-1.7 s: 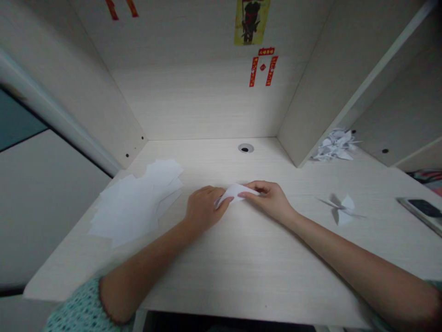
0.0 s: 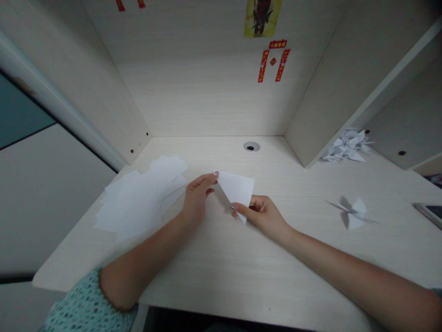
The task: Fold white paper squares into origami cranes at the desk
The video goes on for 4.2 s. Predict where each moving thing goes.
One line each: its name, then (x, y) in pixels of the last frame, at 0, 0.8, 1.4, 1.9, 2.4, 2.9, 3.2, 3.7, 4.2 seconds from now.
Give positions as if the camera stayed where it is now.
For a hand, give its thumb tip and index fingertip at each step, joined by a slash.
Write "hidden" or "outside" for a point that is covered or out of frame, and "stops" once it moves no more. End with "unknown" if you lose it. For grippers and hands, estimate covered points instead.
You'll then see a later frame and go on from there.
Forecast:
white paper square with creases: (238, 191) (237, 187) (237, 181) (236, 183) (235, 184) (236, 185) (236, 183) (238, 185) (242, 195)
left hand: (218, 175)/(219, 178) (224, 179)/(224, 186) (228, 184)/(227, 187) (229, 185)/(227, 175) (234, 194)/(227, 174) (232, 194)/(227, 176) (233, 194)/(227, 174) (229, 193)/(227, 177) (227, 198)/(232, 187)
right hand: (234, 205)/(234, 214) (238, 203)/(244, 213) (251, 186)/(253, 197) (247, 194)/(248, 177) (247, 194)/(249, 181) (248, 194)/(248, 182) (249, 193)/(249, 179) (248, 197)/(248, 187) (246, 200)/(242, 191)

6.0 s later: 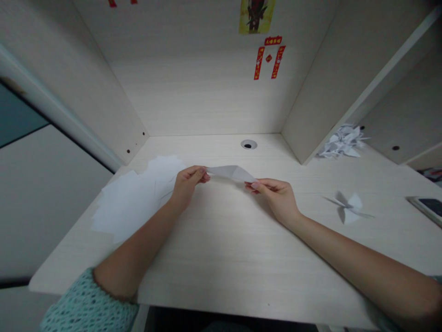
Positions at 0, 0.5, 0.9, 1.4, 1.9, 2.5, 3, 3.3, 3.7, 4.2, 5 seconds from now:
white paper square with creases: (233, 173) (234, 172) (235, 170) (230, 179) (232, 186) (232, 189) (230, 186) (226, 179) (228, 179) (228, 182) (236, 173)
left hand: (205, 167)/(208, 172) (210, 172)/(211, 172) (213, 173)/(213, 176) (222, 181)/(217, 174) (227, 185)/(225, 175) (228, 187)/(227, 177) (223, 182)/(223, 175) (216, 176)/(213, 168) (217, 179)/(215, 170) (218, 178)/(216, 170) (230, 187)/(230, 185)
right hand: (251, 185)/(248, 183) (255, 179)/(253, 181) (256, 178)/(255, 180) (249, 186)/(248, 187) (244, 196)/(242, 180) (244, 195)/(241, 180) (244, 194)/(245, 170) (235, 193)/(231, 191) (224, 189)/(224, 197) (224, 192)/(223, 199) (235, 184)/(233, 194)

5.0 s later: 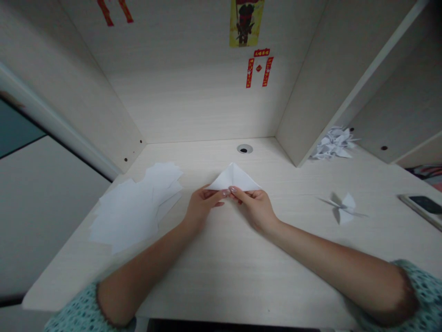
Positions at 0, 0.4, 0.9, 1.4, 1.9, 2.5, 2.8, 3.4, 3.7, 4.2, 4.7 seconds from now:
white paper square with creases: (233, 179) (233, 182) (231, 180) (223, 185) (227, 189) (226, 190) (223, 189) (224, 189) (225, 186) (227, 184) (219, 178)
left hand: (228, 193)/(228, 191) (228, 195)/(228, 197) (226, 192)/(226, 197) (225, 189)/(224, 190) (225, 192)/(223, 195) (220, 188)/(218, 193) (214, 183)/(213, 189) (199, 174)/(199, 180) (197, 176)/(197, 184) (185, 169)/(196, 172) (220, 186)/(222, 191)
right hand: (232, 190)/(231, 199) (231, 191)/(229, 197) (232, 191)/(227, 196) (231, 193)/(232, 198) (233, 190)/(232, 199) (231, 191)/(230, 202) (230, 191)/(233, 205) (230, 192)/(234, 205) (232, 190)/(232, 198) (236, 188)/(236, 197) (230, 192)/(231, 186)

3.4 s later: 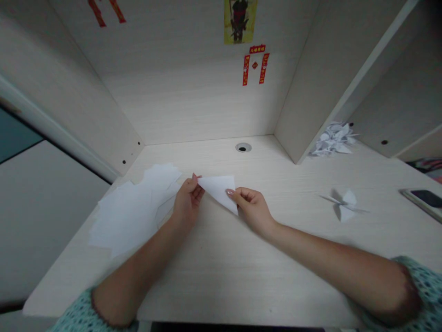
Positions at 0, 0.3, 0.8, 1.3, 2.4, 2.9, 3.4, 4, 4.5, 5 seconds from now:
white paper square with creases: (222, 189) (223, 186) (225, 184) (217, 178) (207, 173) (212, 176) (212, 175) (224, 182) (212, 176) (227, 183)
left hand: (196, 175)/(197, 181) (195, 176)/(195, 185) (182, 170)/(194, 173) (219, 186)/(221, 191) (210, 181)/(211, 184) (213, 183)/(213, 187) (212, 182)/(213, 187) (225, 191)/(227, 194) (214, 183)/(216, 185) (223, 192)/(223, 198)
right hand: (229, 191)/(233, 205) (231, 189)/(231, 198) (235, 188)/(235, 197) (229, 192)/(230, 185) (238, 180)/(235, 179) (231, 186)/(230, 190) (235, 184)/(233, 192) (226, 196)/(226, 197) (239, 182)/(239, 185) (228, 195)/(234, 204)

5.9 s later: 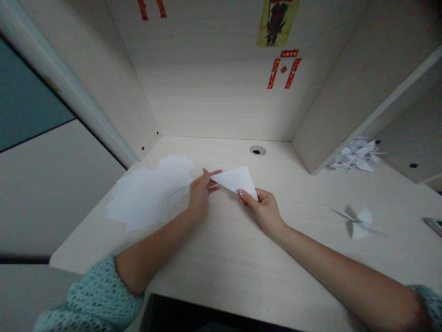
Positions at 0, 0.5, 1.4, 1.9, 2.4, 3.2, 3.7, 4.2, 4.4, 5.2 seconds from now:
white paper square with creases: (238, 180) (238, 180) (247, 186) (235, 183) (232, 179) (241, 180) (236, 184) (236, 185) (236, 185) (233, 194)
left hand: (206, 167)/(217, 171) (224, 174)/(228, 175) (244, 196)/(243, 181) (224, 177)/(224, 187) (220, 175)/(224, 174) (241, 195)/(227, 167) (234, 186)/(228, 173) (234, 185)/(230, 177) (234, 187)/(230, 178) (234, 187)/(235, 182)
right hand: (242, 192)/(242, 202) (242, 189)/(244, 190) (256, 178)/(246, 174) (250, 183)/(242, 185) (253, 185)/(243, 181) (251, 182)/(254, 190) (248, 184)/(247, 178) (250, 182)/(248, 189) (250, 182)/(248, 188) (244, 187)/(242, 179)

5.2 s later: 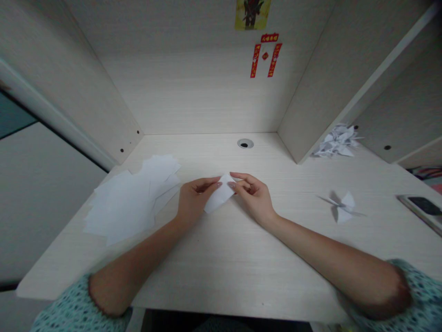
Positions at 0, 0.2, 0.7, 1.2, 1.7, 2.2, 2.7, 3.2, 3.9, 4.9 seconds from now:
white paper square with creases: (220, 193) (221, 194) (221, 195) (221, 191) (219, 189) (226, 181) (227, 180) (228, 180) (226, 183) (230, 179)
left hand: (221, 185)/(222, 180) (222, 186)/(221, 180) (222, 186)/(223, 180) (219, 182)/(217, 175) (217, 180)/(214, 174) (227, 189)/(226, 184) (225, 189)/(225, 185) (227, 189)/(226, 185) (222, 190)/(223, 184) (224, 186)/(223, 193)
right hand: (231, 185)/(229, 176) (233, 185)/(230, 178) (233, 185)/(231, 177) (228, 188)/(226, 184) (225, 191)/(228, 200) (230, 186)/(234, 196) (233, 184)/(234, 193) (236, 179)/(237, 186) (247, 169)/(240, 174) (223, 196)/(222, 198)

